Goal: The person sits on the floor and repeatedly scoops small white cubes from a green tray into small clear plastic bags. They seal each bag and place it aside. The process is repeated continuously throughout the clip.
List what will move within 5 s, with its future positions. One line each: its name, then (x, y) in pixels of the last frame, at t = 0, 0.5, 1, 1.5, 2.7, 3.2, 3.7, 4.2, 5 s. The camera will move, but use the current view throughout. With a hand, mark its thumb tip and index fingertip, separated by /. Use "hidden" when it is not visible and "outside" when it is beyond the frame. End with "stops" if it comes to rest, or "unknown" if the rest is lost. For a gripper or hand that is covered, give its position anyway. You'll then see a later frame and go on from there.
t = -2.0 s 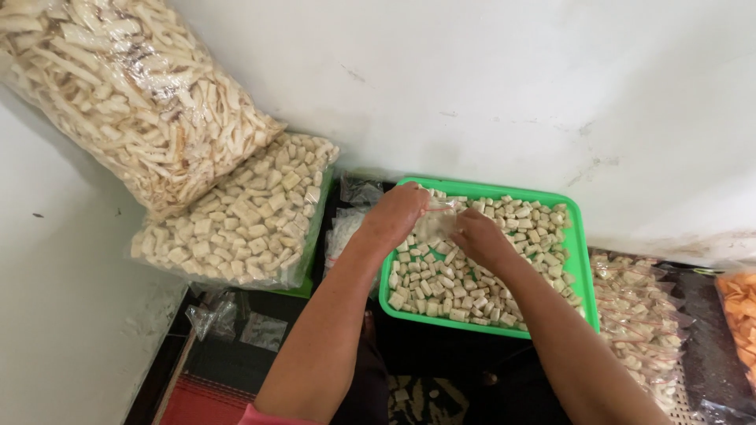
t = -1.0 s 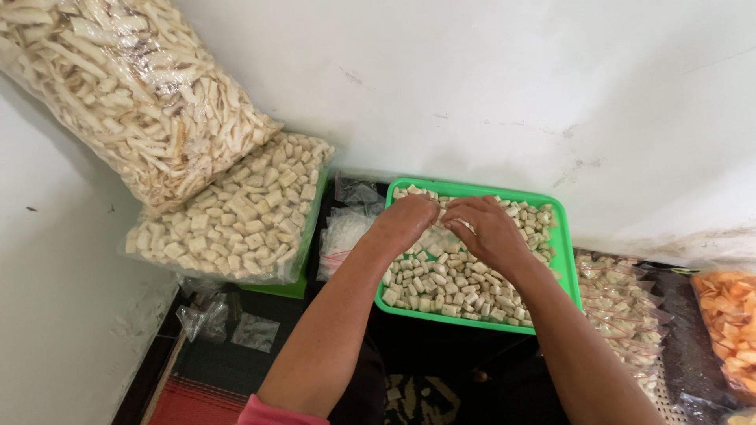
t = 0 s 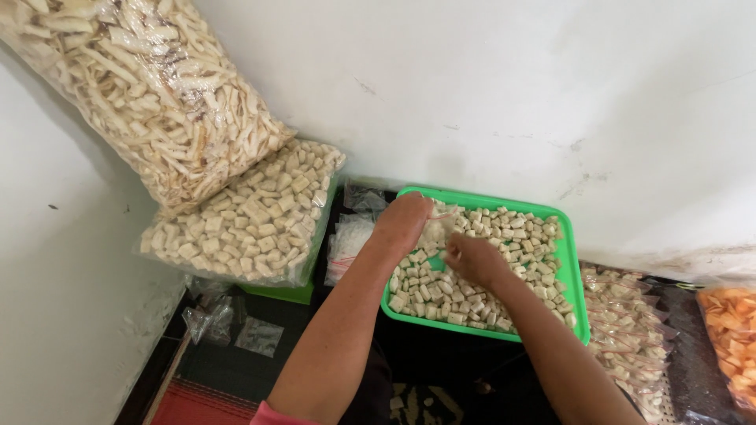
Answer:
small clear zip bag: (436, 230) (451, 241) (446, 231) (445, 233) (446, 234) (444, 237) (445, 236) (448, 245) (444, 238)
left hand: (427, 218)/(421, 224) (432, 229)/(433, 231) (436, 227)/(434, 227) (435, 230)/(433, 228) stops
right hand: (446, 263)/(450, 255) (463, 227)/(468, 221) (489, 223)/(478, 217) (468, 256)/(461, 244) (455, 258)/(462, 253) (449, 263)/(456, 255) (467, 225)/(472, 216) (472, 230)/(457, 235) (468, 257)/(461, 246)

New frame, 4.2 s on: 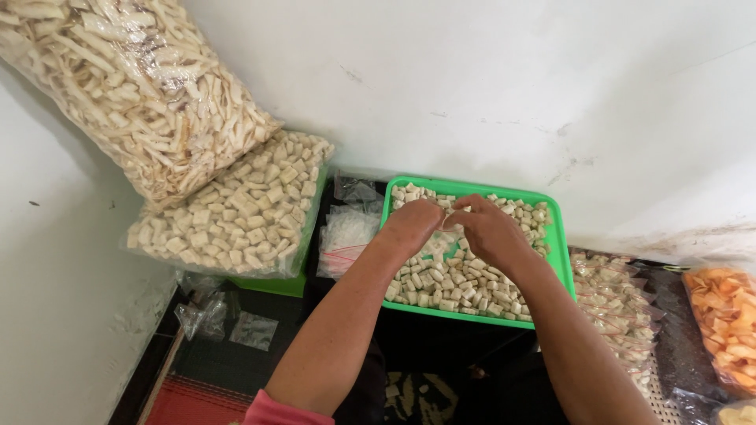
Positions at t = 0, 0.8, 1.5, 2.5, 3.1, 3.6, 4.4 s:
right hand: (465, 224)/(450, 229) (462, 250)/(455, 239) (451, 223)/(451, 217) (464, 259)/(460, 250) (456, 216)/(456, 207) (474, 212)/(469, 209) (467, 248)/(462, 242)

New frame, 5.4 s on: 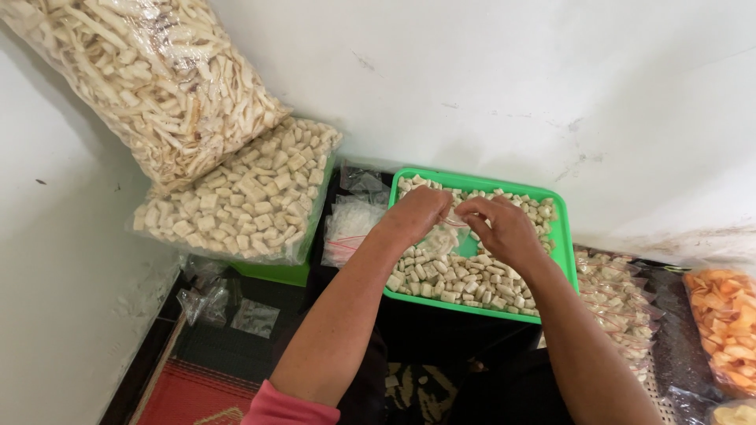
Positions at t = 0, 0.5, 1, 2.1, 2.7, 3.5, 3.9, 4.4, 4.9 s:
right hand: (467, 220)/(457, 213) (462, 233)/(451, 221) (492, 258)/(482, 251) (471, 225)/(463, 229) (523, 244)/(514, 239) (486, 222)/(483, 212) (463, 234)/(458, 228) (464, 238)/(458, 229) (491, 211)/(481, 201)

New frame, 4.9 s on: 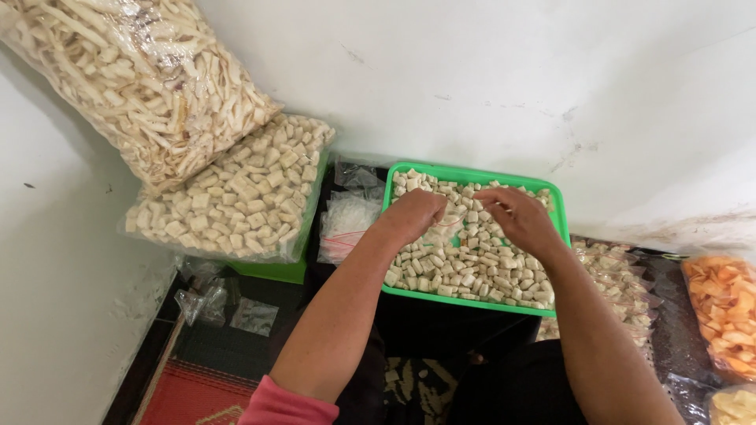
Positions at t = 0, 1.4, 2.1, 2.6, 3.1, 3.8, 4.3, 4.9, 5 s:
right hand: (488, 205)/(477, 195) (451, 221)/(449, 219) (494, 253)/(486, 245) (485, 249)/(482, 242) (478, 217)/(475, 209) (449, 225)/(449, 224) (454, 230)/(451, 226) (456, 224)/(450, 224) (457, 223)/(452, 222)

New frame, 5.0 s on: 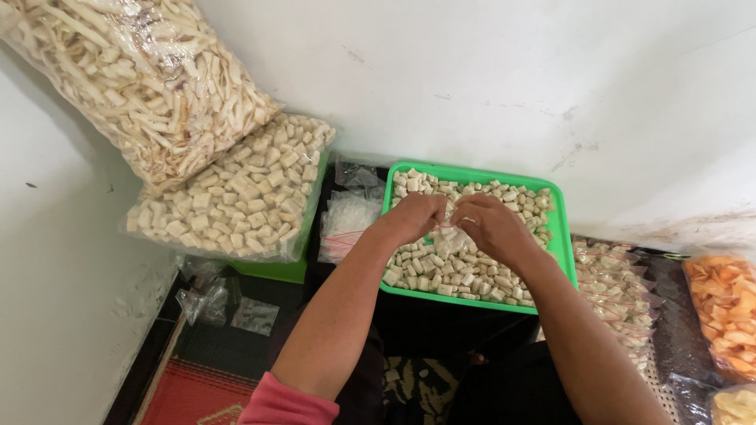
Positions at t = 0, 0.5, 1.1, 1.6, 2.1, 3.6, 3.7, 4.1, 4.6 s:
small clear zip bag: (449, 240) (452, 242) (449, 247) (450, 247) (533, 252) hidden (634, 406) (641, 424) (641, 424)
left hand: (437, 227)/(437, 228) (450, 230)/(449, 209) (441, 225)/(441, 224) (447, 228)/(447, 229) (464, 229)/(462, 227) (334, 233)/(340, 216) (341, 264)/(334, 233) (333, 259)/(337, 248) (336, 246)/(343, 251)
right hand: (457, 223)/(452, 222) (461, 220)/(457, 221) (455, 228)/(452, 225) (456, 229)/(454, 225) (514, 234)/(512, 230) unknown

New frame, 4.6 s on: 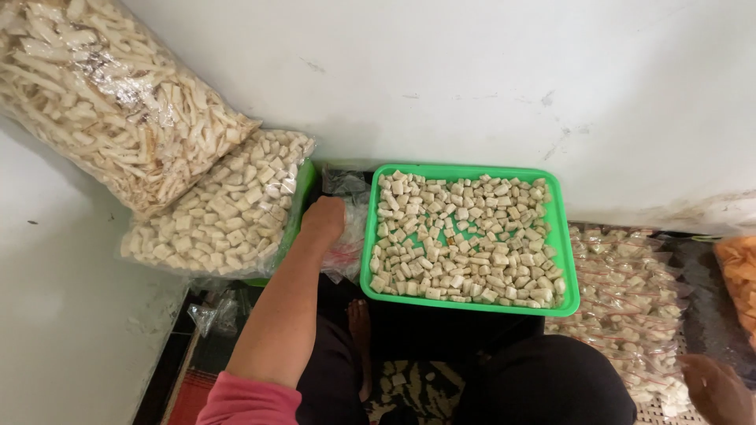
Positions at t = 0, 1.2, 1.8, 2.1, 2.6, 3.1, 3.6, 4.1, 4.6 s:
small clear zip bag: (348, 222) (432, 209) (436, 215) (435, 207) (438, 222) (439, 226) (433, 224) stops
left hand: (330, 226)/(335, 229) (435, 184)/(428, 177) (431, 193)/(433, 205) (432, 195)/(431, 202) (425, 222)/(434, 209) (428, 213)/(430, 218) (426, 213)/(425, 216) (428, 215)/(430, 213) (433, 215)/(430, 216)
right hand: (685, 360)/(677, 355) (445, 194)/(454, 193) (452, 213)/(451, 207) (450, 211)/(449, 202) (444, 205)/(452, 209) (447, 206)/(449, 207) (444, 205)/(439, 205) (448, 204)/(452, 207) (452, 206)/(434, 209)

